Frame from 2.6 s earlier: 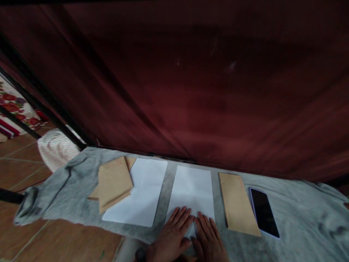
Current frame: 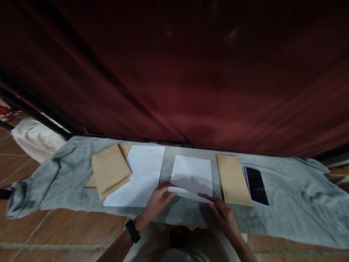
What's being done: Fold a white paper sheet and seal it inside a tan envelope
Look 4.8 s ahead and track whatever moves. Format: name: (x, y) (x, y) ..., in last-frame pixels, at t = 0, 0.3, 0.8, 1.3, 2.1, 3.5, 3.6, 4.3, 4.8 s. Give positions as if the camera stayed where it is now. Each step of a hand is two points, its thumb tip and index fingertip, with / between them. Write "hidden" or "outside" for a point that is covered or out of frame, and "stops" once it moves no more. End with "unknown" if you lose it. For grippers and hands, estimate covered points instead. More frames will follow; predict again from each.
left hand: (174, 193)/(176, 192) (175, 186)/(175, 189) (171, 185)/(170, 191) (173, 178)/(170, 184) (174, 172)/(170, 180) (174, 171)/(170, 173) (174, 170)/(170, 173) (173, 171)/(169, 171) (187, 174)/(188, 165)
right hand: (211, 206)/(206, 201) (211, 199)/(208, 198) (208, 193)/(206, 194) (208, 188)/(209, 188) (207, 181)/(210, 181) (206, 175)/(211, 170) (202, 176)/(206, 169) (193, 182)/(196, 172) (193, 182)/(195, 172)

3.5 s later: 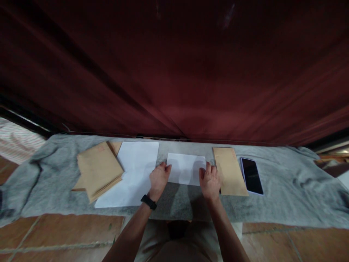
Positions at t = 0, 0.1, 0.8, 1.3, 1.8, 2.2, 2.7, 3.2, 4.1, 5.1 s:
white paper sheet: (186, 169) (186, 169) (186, 169) (185, 169) (185, 169) (185, 169) (185, 169) (185, 169) (185, 170) (185, 179)
left hand: (169, 167)/(166, 169) (169, 166)/(165, 169) (169, 167)/(165, 167) (183, 170)/(184, 160) (183, 173)/(186, 161) (180, 173)/(178, 161) (180, 174)/(174, 162) (177, 174)/(174, 162) (182, 161)/(181, 154) (177, 185)/(176, 184)
right hand: (202, 169)/(207, 164) (198, 171)/(202, 163) (189, 177)/(192, 167) (189, 177)/(191, 167) (185, 171)/(185, 162) (189, 174)/(192, 164) (193, 177)/(198, 166) (188, 176)/(189, 166) (191, 179)/(193, 168) (191, 190)/(188, 180)

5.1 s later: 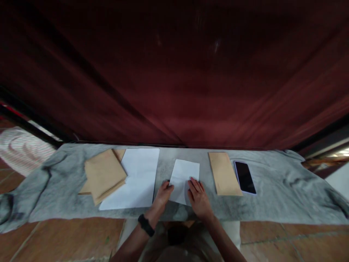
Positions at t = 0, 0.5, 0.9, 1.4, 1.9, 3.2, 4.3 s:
white paper sheet: (184, 181) (184, 183) (185, 183) (184, 183) (185, 181) (185, 176) (187, 173)
left hand: (176, 187)/(175, 186) (169, 188)/(169, 185) (203, 185)/(205, 177) (183, 180)/(185, 171) (178, 208)/(186, 195) (174, 178)/(174, 181) (176, 167)/(173, 169)
right hand: (190, 192)/(187, 182) (186, 194)/(185, 183) (186, 199)/(184, 191) (189, 209)/(187, 196) (192, 208)/(186, 196) (200, 185)/(197, 187) (198, 173)/(201, 177)

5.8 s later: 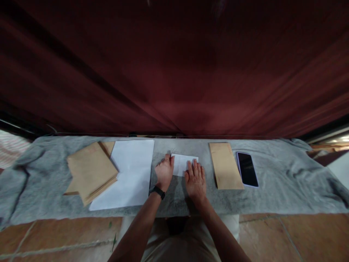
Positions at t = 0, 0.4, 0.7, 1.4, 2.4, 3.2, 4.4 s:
white paper sheet: (185, 165) (183, 165) (183, 164) (184, 166) (186, 173) (186, 174) (187, 176)
left hand: (172, 158)/(169, 159) (184, 173)/(186, 163) (185, 173)/(186, 163) (185, 174)/(186, 163) (175, 179)/(183, 171) (189, 181)/(187, 167) (178, 183)/(175, 169)
right hand: (187, 173)/(189, 163) (190, 174)/(191, 163) (195, 167)/(198, 159) unknown

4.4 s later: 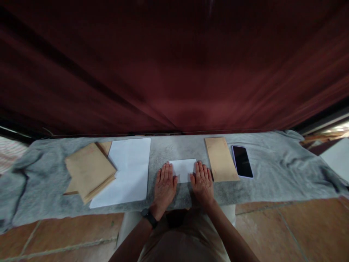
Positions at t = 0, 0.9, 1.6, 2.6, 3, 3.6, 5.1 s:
white paper sheet: (183, 171) (184, 170) (185, 173) (184, 176) (183, 176) (184, 173) (193, 175)
left hand: (174, 178)/(171, 165) (177, 175)/(176, 163) (174, 168)/(176, 158) (171, 188)/(181, 184) (172, 188)/(181, 184) (172, 175)/(166, 159) (187, 175)/(186, 172)
right hand: (193, 176)/(196, 164) (196, 180)/(193, 169) (196, 161)/(191, 162) (193, 187)/(187, 178) (188, 183)/(188, 171) (195, 180)/(188, 175) (189, 192)/(185, 176)

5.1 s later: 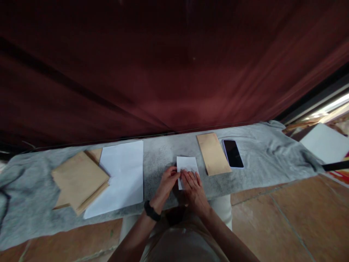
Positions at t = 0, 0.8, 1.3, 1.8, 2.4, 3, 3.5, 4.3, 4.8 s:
white paper sheet: (188, 172) (190, 169) (188, 170) (188, 170) (187, 170) (187, 170) (187, 171) (176, 162) (171, 165)
left hand: (181, 172)/(180, 171) (179, 162)/(176, 154) (181, 164)/(184, 156) (194, 173)/(194, 164) (190, 174)/(194, 163) (185, 177)/(186, 165) (186, 202)/(188, 185) (178, 173)/(176, 163) (169, 169)/(169, 164)
right hand: (185, 189)/(180, 174) (197, 178)/(197, 179) (193, 182)/(190, 184) (193, 185)/(188, 187) (192, 193)/(191, 178) (191, 196)/(188, 182) (194, 191)/(193, 177) (184, 184)/(179, 175) (180, 184)/(175, 175)

